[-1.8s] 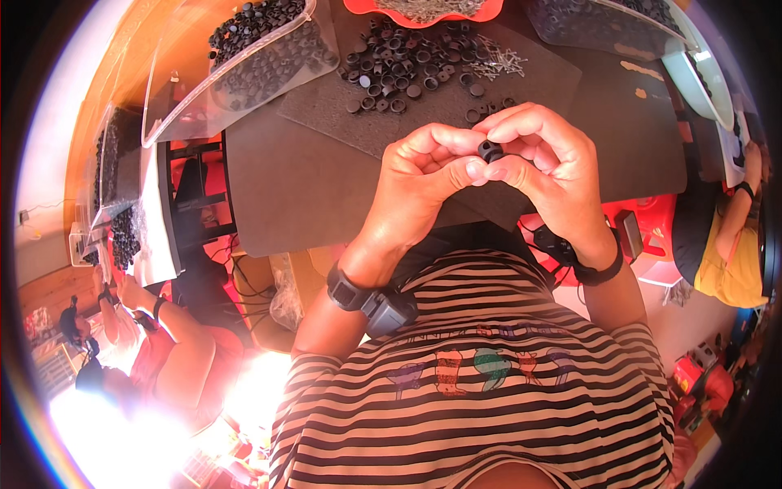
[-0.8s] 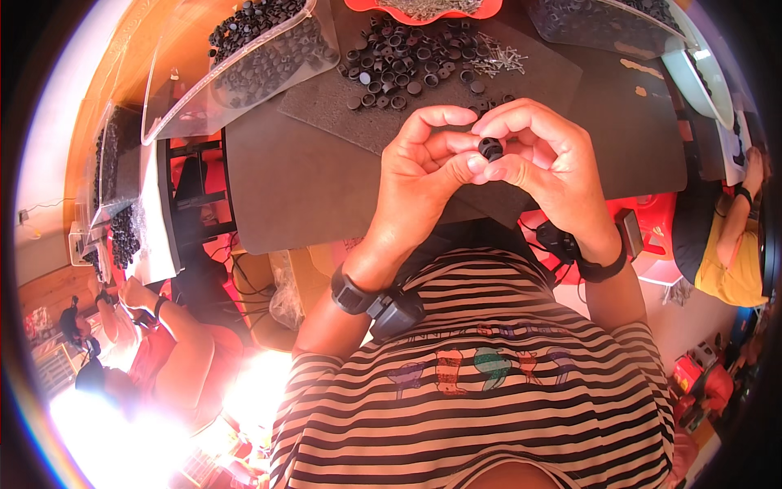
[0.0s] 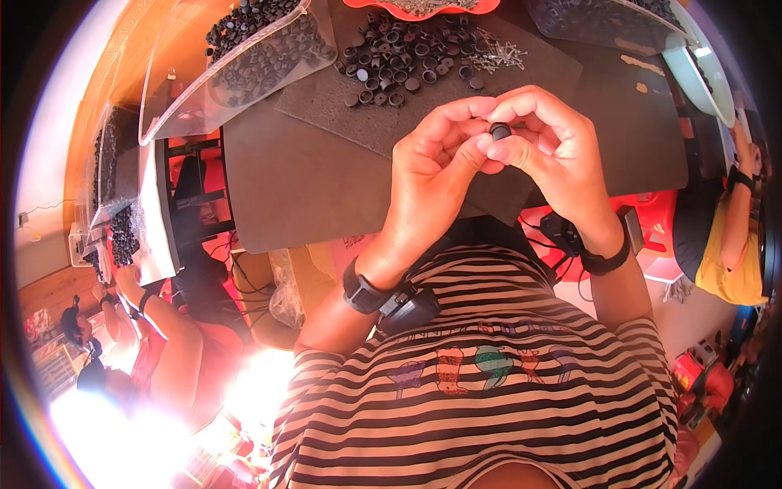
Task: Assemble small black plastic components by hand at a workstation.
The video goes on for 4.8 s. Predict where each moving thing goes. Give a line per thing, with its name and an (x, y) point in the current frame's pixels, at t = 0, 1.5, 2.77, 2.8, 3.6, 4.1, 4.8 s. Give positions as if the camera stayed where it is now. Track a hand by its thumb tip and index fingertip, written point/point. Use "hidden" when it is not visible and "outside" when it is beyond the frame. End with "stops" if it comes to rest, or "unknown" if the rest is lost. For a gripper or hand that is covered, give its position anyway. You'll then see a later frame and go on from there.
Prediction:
black plastic two-part cord lock: (500, 131) (494, 146) (498, 144) (498, 144) (500, 154) (505, 159) (487, 173)
left hand: (495, 140)/(487, 101) (480, 147)/(479, 126) (476, 148)/(478, 136) (477, 149)/(479, 136) (485, 158)/(484, 145) (493, 160)/(491, 148) (474, 172)/(469, 162)
right hand: (492, 142)/(498, 124) (500, 162)/(496, 129) (501, 158)/(502, 134) (502, 158)/(503, 133) (501, 167)/(505, 144) (505, 180)/(522, 158) (489, 189)/(501, 167)

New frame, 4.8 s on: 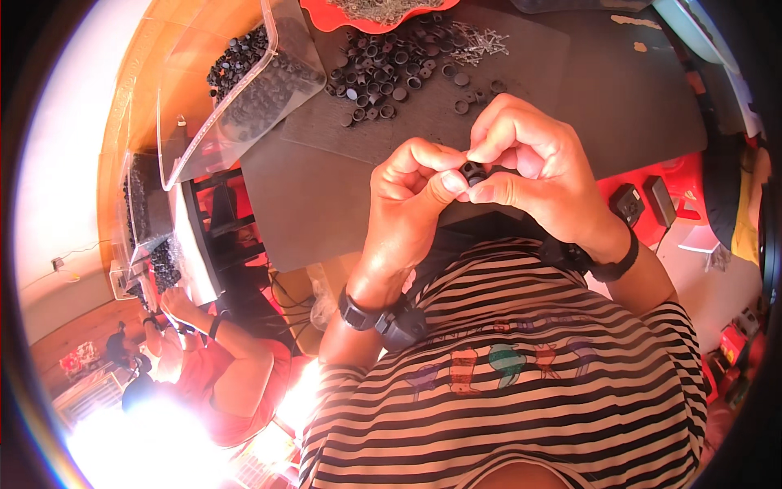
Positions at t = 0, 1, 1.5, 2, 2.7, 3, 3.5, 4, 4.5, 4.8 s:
black plastic two-part cord lock: (473, 174) (477, 172) (473, 165) (481, 171) (485, 157) (486, 150) (477, 142) (494, 139) (177, 47) hidden
left hand: (461, 174)/(456, 165) (458, 176)/(457, 160) (454, 172)/(453, 157) (463, 174)/(459, 162) (471, 160)/(464, 138) (470, 155)/(462, 132) (465, 150)/(453, 125) (477, 143)/(468, 129) (188, 43)/(175, 28) (379, 92)/(370, 83)
right hand: (476, 190)/(484, 165) (476, 195)/(482, 158) (476, 179)/(489, 161) (480, 193)/(487, 155) (481, 167)/(483, 141) (483, 163)/(481, 134) (476, 159)/(471, 125) (481, 161)/(486, 125) (526, 113)/(516, 84) (573, 85)/(560, 99)

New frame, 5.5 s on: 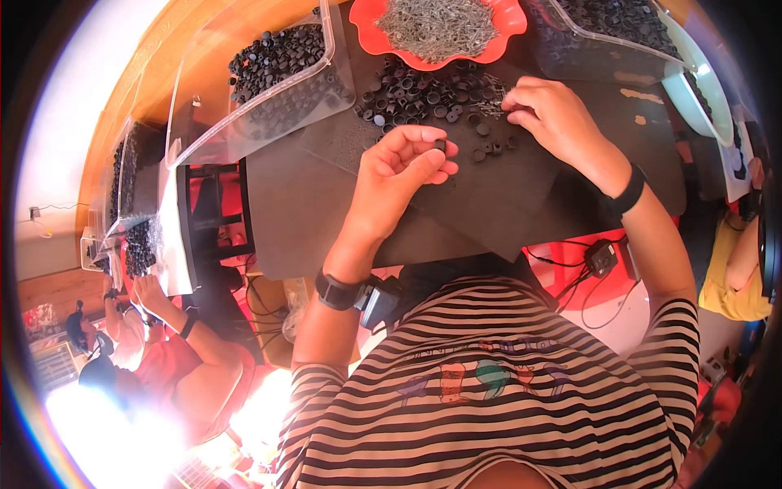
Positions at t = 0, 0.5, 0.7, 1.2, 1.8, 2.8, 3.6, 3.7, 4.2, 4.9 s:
black plastic cap: (440, 145) (444, 159) (448, 166) (473, 172) (480, 179) (488, 188) (490, 185) (488, 185) hidden hidden
small metal spring: hidden hidden (505, 110) (504, 170) (488, 180) (495, 188) (507, 184) (519, 180) (541, 162) (554, 160)
left hand: (441, 157)/(442, 140) (435, 167)/(444, 143) (452, 177)/(450, 151) (477, 187)/(472, 159) (478, 194)/(479, 161) (481, 199)/(479, 171) (484, 196)/(483, 172) (482, 194)/(481, 170) (443, 159)/(446, 142) (476, 143)/(477, 132)
right hand: (515, 117)/(513, 106) (513, 103)/(517, 99) (520, 116)/(518, 109) (511, 167)/(508, 159) (498, 179)/(497, 173) (497, 194)/(504, 183) (529, 179)/(526, 171) (527, 182)/(523, 170) (544, 160)/(547, 156) (562, 157)/(563, 151)

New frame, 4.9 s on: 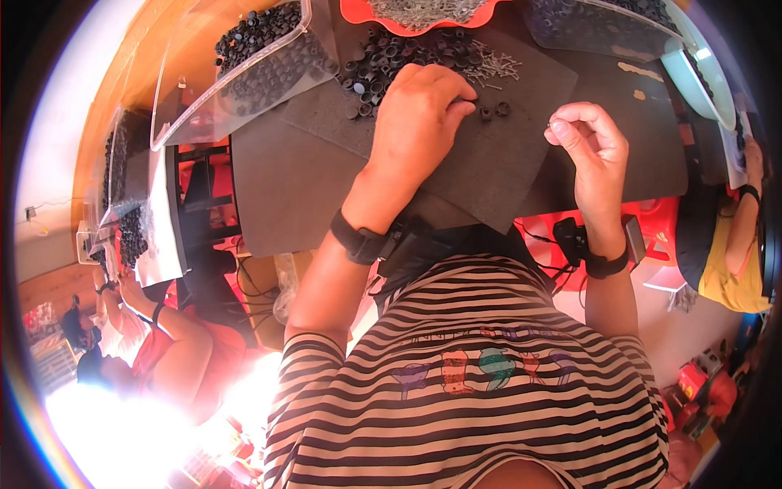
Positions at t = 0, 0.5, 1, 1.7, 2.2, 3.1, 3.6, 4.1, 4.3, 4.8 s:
small metal spring: (549, 126) (511, 127) (484, 139) (487, 154) (488, 164) hidden hidden hidden hidden (481, 139)
black plastic plunger insert: hidden (467, 124) (479, 142) (484, 154) (484, 172) (513, 142) (509, 142) (497, 146) (496, 143) (489, 148)
black plastic cap: (462, 121) (462, 121) (462, 121) (462, 121) (462, 121) (445, 128) (445, 137) (452, 138) (457, 136) (463, 141)
left hand: (465, 109)/(466, 98) (465, 137)/(455, 114) (472, 152)/(464, 120) (481, 162)/(470, 130) (482, 178)/(469, 151) (449, 142)/(446, 127) (442, 146)/(446, 121) (443, 149)/(448, 121) stops
right hand: (557, 122)/(558, 117) (528, 121)/(525, 113) (500, 135)/(499, 134) (500, 150)/(500, 145) (496, 170)/(496, 162) (518, 141)/(515, 132) (509, 142)/(506, 130) (499, 146)/(494, 128) (495, 148)/(492, 127) (492, 158)/(491, 141)

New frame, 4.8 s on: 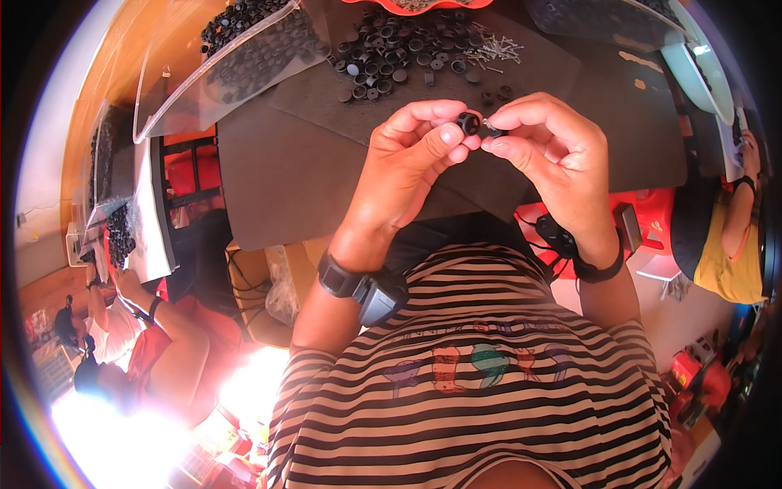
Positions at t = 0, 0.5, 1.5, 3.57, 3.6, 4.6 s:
black plastic plunger insert: (495, 132) (489, 132) (479, 135) (492, 143) (492, 143) (491, 150)
black plastic cap: (468, 123) (469, 123) (470, 130) (486, 138) (486, 137) (486, 146)
left hand: (449, 129)/(457, 105) (446, 127)/(455, 104) (449, 133)/(458, 111) (465, 141)/(477, 128) (465, 141)/(477, 129) (470, 150)/(473, 141)
right hand: (498, 143)/(498, 125) (495, 137)/(503, 123) (492, 142)/(496, 129) (492, 149)/(498, 125) (492, 149)/(498, 125) (486, 161)/(500, 135)

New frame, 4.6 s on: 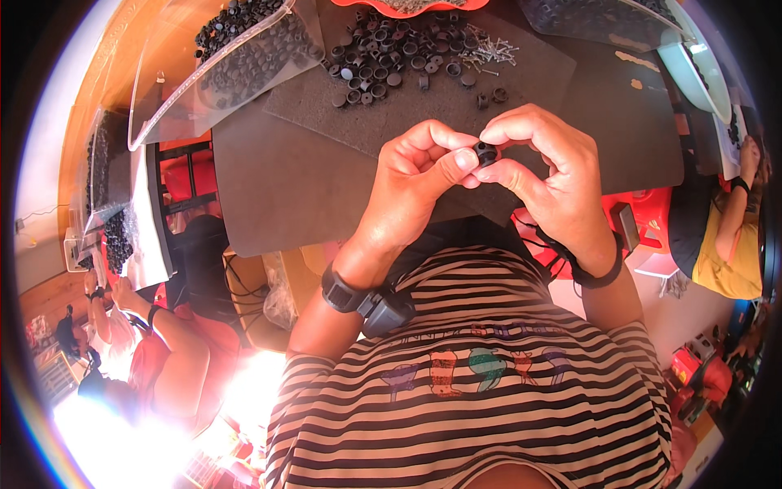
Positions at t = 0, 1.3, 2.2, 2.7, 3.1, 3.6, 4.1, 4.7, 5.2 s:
black plastic plunger insert: (487, 155) (497, 157) (488, 144) (486, 144) (486, 142) (485, 141) (481, 138) stops
black plastic cap: (483, 153) (489, 153) (483, 142) (481, 142) (481, 141) (480, 140) (476, 138) stops
left hand: (467, 156)/(469, 146) (469, 160)/(472, 149) (456, 138)/(473, 135) (454, 137)/(474, 137) (457, 139)/(471, 141) (457, 137)/(469, 136) (452, 137)/(463, 134) (448, 137)/(460, 131) unknown
right hand: (483, 167)/(496, 141) (491, 174)/(498, 139) (489, 157)/(488, 132) (485, 159)/(485, 132) (487, 159)/(485, 131) (487, 154)/(496, 139) (479, 151)/(498, 143) stops

